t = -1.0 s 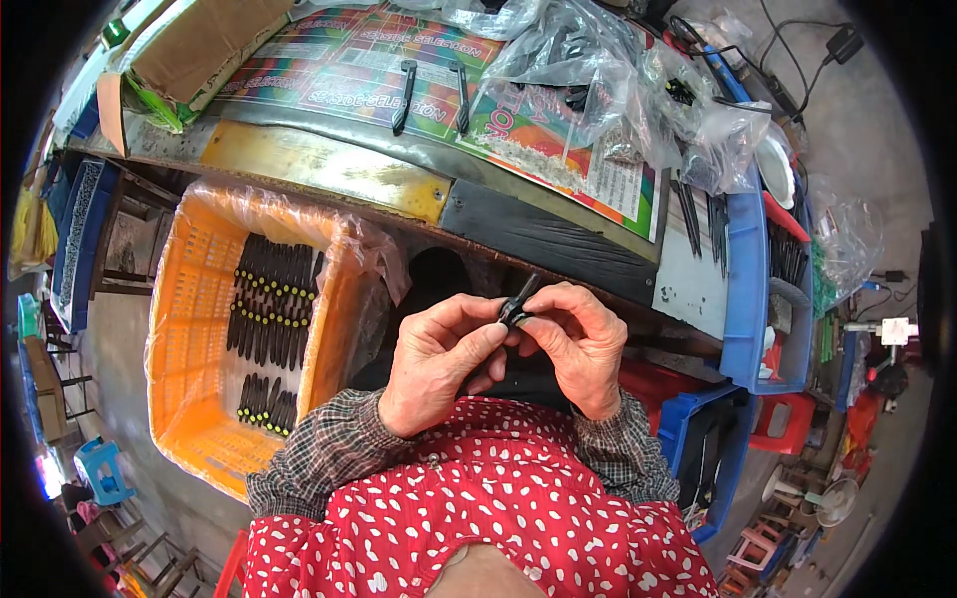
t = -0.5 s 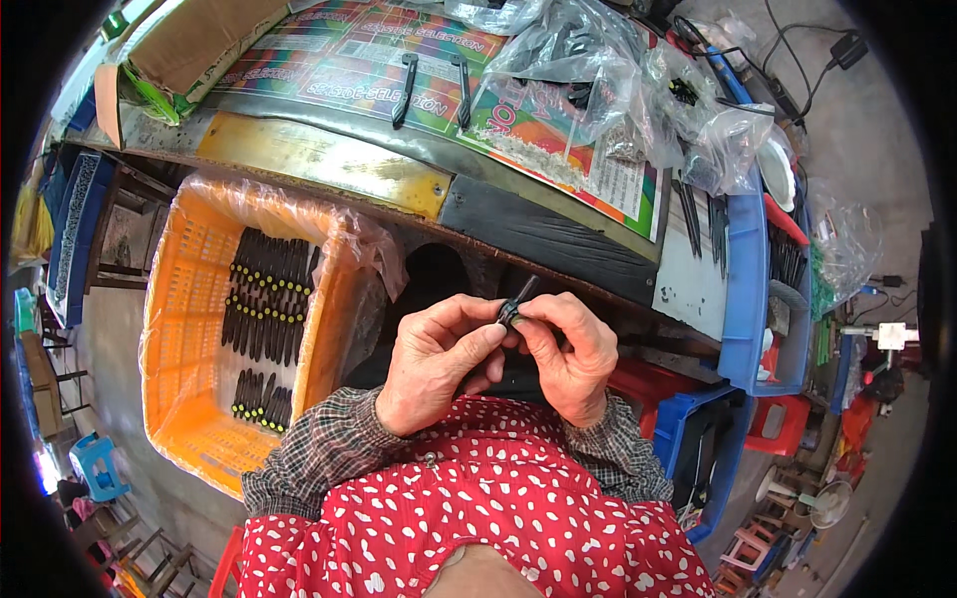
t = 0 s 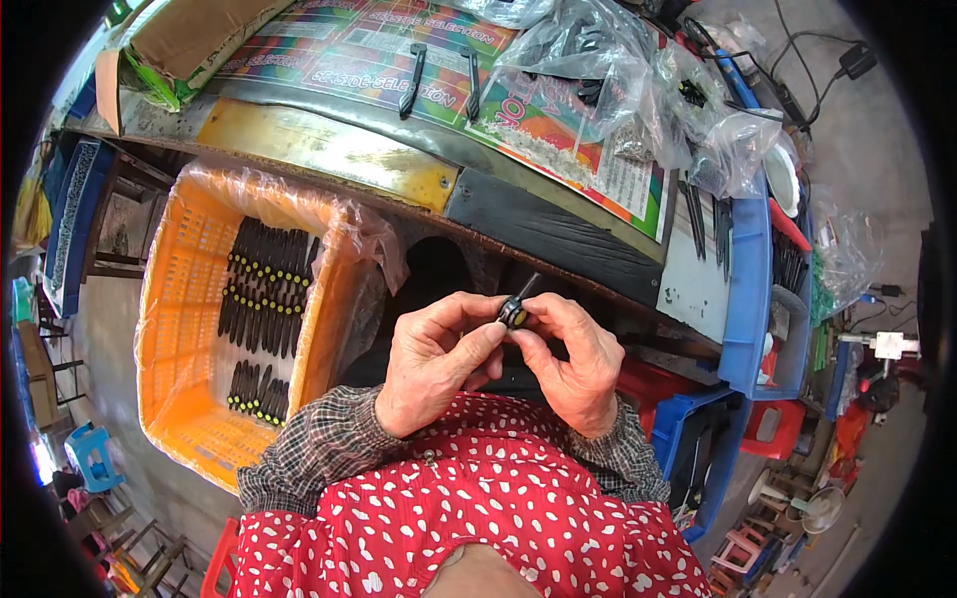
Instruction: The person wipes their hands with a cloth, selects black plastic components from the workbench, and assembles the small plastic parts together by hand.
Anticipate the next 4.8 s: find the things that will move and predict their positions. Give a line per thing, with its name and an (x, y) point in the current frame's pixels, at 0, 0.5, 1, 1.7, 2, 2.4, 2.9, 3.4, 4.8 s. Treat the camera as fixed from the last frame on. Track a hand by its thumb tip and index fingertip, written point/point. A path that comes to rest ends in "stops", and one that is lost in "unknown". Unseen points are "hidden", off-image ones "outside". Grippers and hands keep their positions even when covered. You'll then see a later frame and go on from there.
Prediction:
right hand: (515, 330)/(531, 298) (515, 327)/(535, 294) (509, 322)/(530, 290) (508, 310)/(523, 297) (501, 309)/(520, 303) (500, 312)/(517, 315) (504, 320)/(531, 266) (497, 321)/(534, 259) (516, 333)/(507, 304)

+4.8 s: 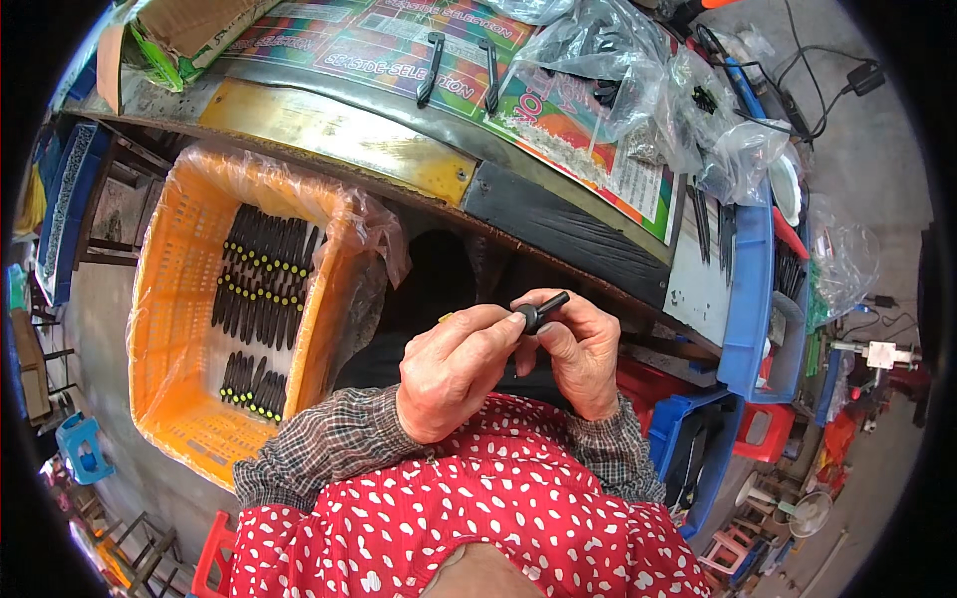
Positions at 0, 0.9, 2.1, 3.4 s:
right hand: (530, 331)/(520, 302) (522, 333)/(528, 300) (518, 320)/(543, 263) (501, 332)/(536, 300)

